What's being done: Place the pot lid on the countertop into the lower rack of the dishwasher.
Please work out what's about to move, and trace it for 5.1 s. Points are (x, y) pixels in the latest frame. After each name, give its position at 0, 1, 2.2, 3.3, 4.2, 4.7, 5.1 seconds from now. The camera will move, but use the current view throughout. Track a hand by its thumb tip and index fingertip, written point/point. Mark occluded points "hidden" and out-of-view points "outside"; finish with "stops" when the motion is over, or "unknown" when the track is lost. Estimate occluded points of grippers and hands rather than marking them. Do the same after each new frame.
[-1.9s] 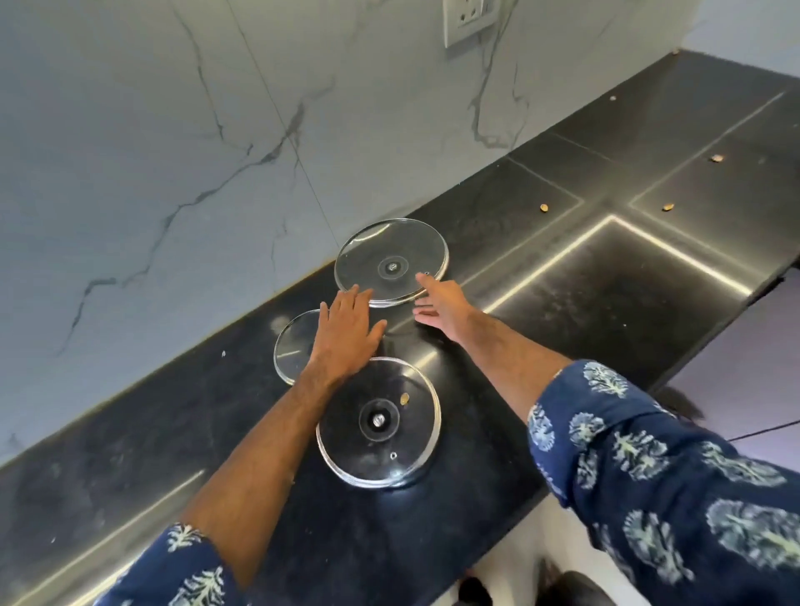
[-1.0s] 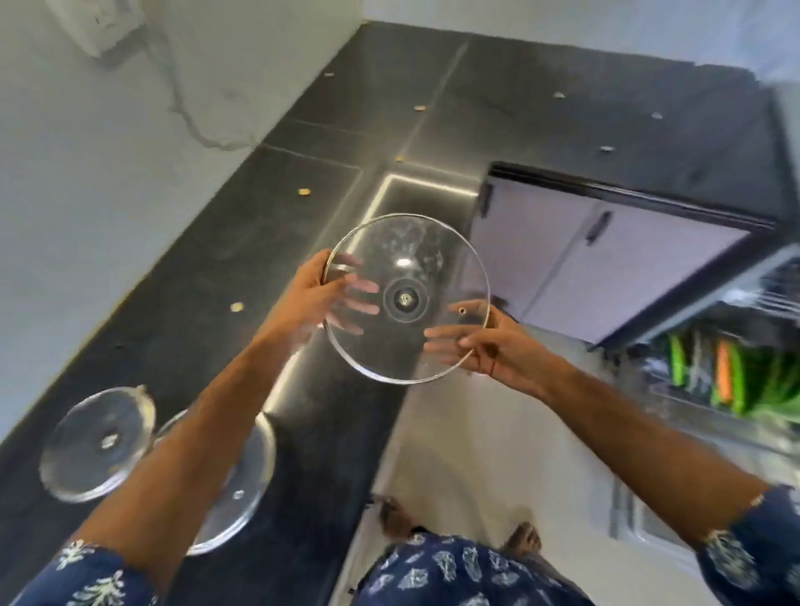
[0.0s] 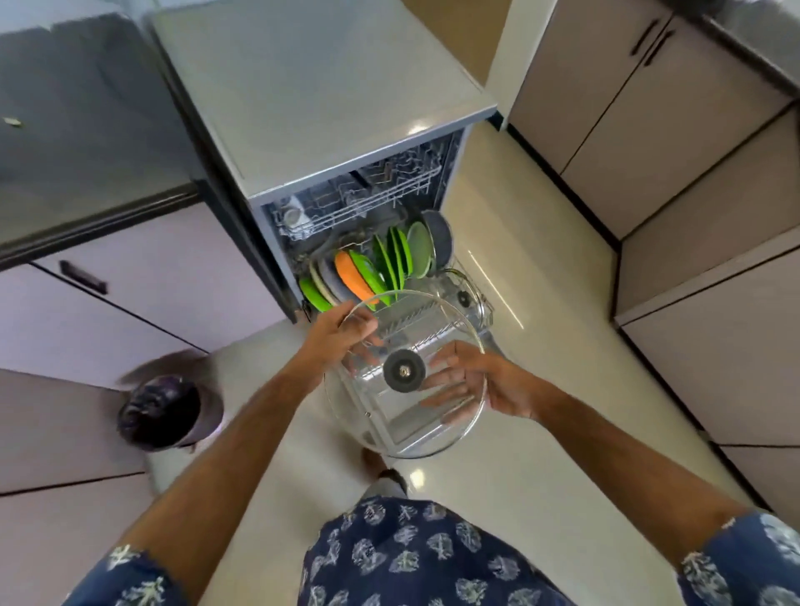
large glass pot lid: (405, 372) (459, 301) (447, 300) (431, 313) stops
left hand: (374, 324)/(373, 324) (428, 335)/(412, 313) (436, 336)/(416, 308) (429, 332)/(416, 311) (382, 475)/(317, 465) outside unknown
right hand: (445, 365)/(429, 365) (465, 289)/(462, 294) (449, 286)/(453, 292) (429, 310)/(435, 305) (398, 442)/(353, 397) outside outside

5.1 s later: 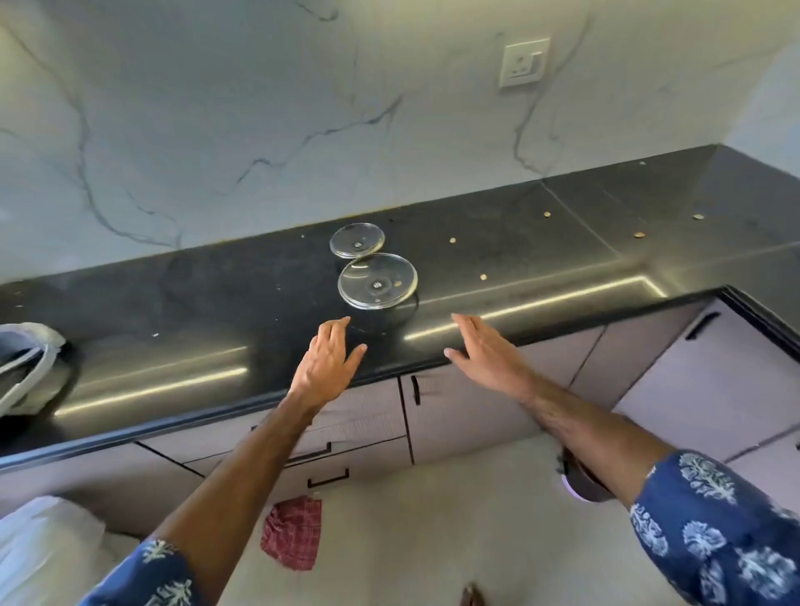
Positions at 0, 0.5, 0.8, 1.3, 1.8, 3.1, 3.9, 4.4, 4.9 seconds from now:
medium glass pot lid: (378, 281) (379, 286) (383, 292) (487, 373) outside outside outside outside outside
left hand: (363, 347)/(345, 321) (347, 289)/(334, 280) (346, 280)/(350, 275) (472, 323)/(484, 322) outside outside outside outside outside
right hand: (449, 352)/(459, 318) (405, 278)/(424, 275) (400, 293)/(408, 281) (507, 365)/(504, 358) outside outside outside outside outside

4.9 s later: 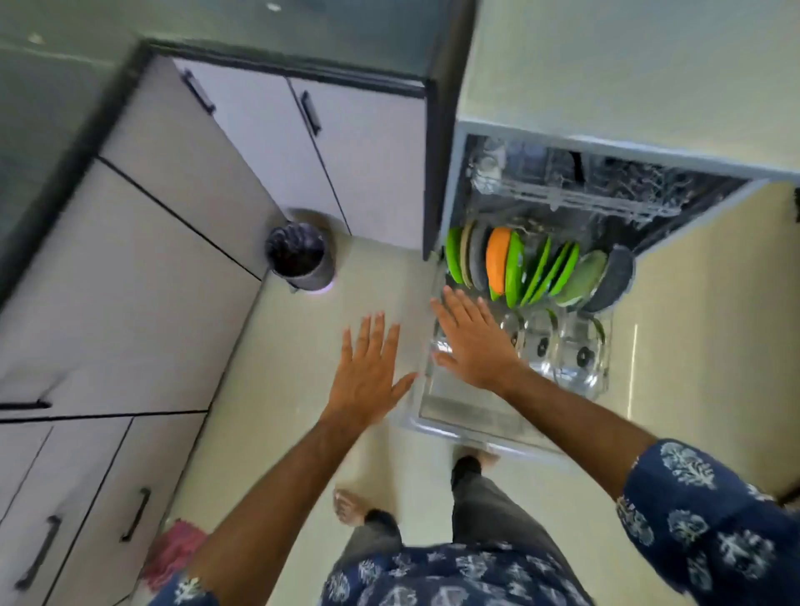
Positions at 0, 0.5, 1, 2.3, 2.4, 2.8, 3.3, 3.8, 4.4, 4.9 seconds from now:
small glass pot lid: outside outside outside outside outside (193, 480) (433, 459) (506, 354) (491, 329) (488, 325)
left hand: (412, 368)/(388, 328) (17, 392)/outside outside outside outside (186, 464)/(186, 437) (424, 417)/(431, 406) (504, 345)/(507, 340) (478, 318)/(482, 317) (467, 353)/(474, 316)
right hand: (432, 348)/(438, 295) (93, 363)/(61, 296) outside outside outside (198, 510)/(239, 461) (451, 470)/(451, 438) (512, 355)/(510, 344) (493, 326)/(495, 323) (493, 326)/(501, 319)

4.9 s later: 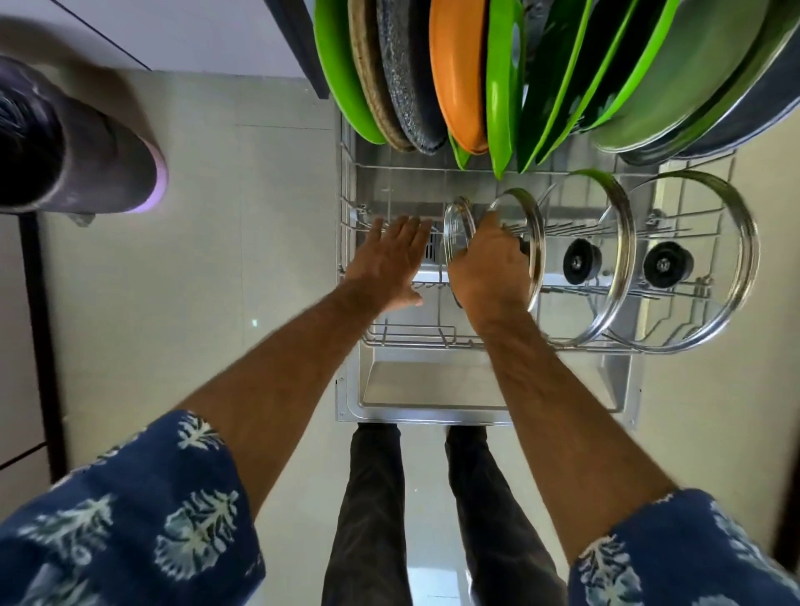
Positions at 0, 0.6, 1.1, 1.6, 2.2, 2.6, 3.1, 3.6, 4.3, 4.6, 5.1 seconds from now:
small glass pot lid: (459, 247) (460, 238) (459, 237) (434, 241) (423, 242) (429, 236) (449, 242) (462, 240) (480, 278) (479, 267) (472, 267)
left hand: (423, 301)/(427, 217) (434, 290)/(426, 217) (418, 288)/(424, 216) (414, 209)/(422, 210) (415, 218)/(425, 200) (425, 216)/(431, 189) (448, 227)/(448, 184) (481, 237)/(459, 189) (488, 260)/(478, 230) (484, 280)/(466, 224) (446, 295)/(459, 270)
right hand: (469, 246)/(486, 221) (470, 241)/(487, 219) (464, 245)/(483, 221) (434, 260)/(458, 226) (392, 280)/(436, 230) (413, 278)/(445, 227) (441, 300)/(474, 235) (475, 308)/(490, 233) (500, 294)/(493, 269) (486, 290)/(484, 264) (496, 313)/(507, 251)

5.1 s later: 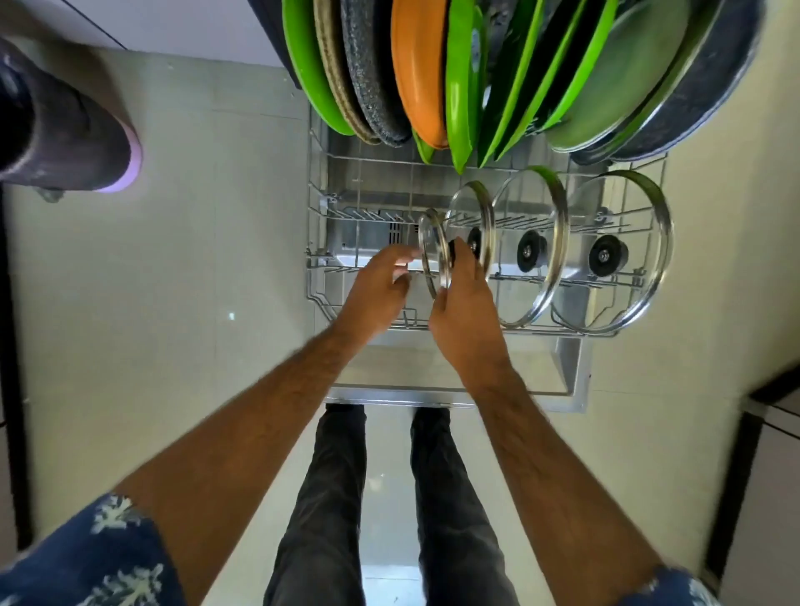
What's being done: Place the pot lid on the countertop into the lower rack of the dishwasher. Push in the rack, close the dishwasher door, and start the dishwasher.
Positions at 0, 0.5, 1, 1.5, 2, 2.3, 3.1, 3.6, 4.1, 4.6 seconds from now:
small glass pot lid: (434, 254) outside outside outside outside outside hidden hidden hidden hidden
lower wire dishwasher rack with plates: (481, 181) (481, 181) (495, 124) outside outside outside hidden hidden hidden (538, 63)
stainless steel dishwasher door: (456, 294) (456, 294) (456, 294) (456, 294) (456, 294) (456, 294) (456, 294) (460, 275) (460, 277) (495, 270)
left hand: (404, 275)/(417, 252) (368, 321)/(369, 333) (357, 228)/(384, 240) (362, 51)/(375, 107) outside outside (357, 406)/(367, 411) (333, 399)/(360, 398) (328, 394)/(355, 379) (291, 466)/(341, 430)
right hand: (447, 290)/(457, 233) (554, 353)/(521, 354) (552, 274)/(514, 275) (592, 82)/(548, 118) outside outside (499, 430)/(464, 424) (504, 409)/(467, 395) (508, 409)/(471, 390) (603, 469)/(529, 440)

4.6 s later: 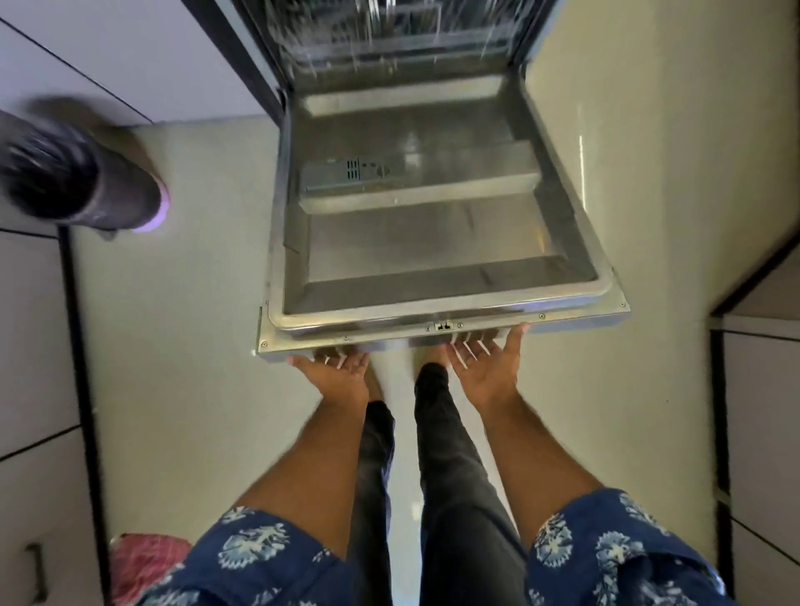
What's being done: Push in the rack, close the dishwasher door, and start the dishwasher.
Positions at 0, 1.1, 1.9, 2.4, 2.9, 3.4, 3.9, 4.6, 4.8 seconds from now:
stainless steel dishwasher door: (425, 206) outside outside outside stops
left hand: (295, 355)/(332, 340) outside outside outside outside outside outside outside outside
right hand: (519, 323)/(473, 325) outside outside outside outside outside outside outside outside

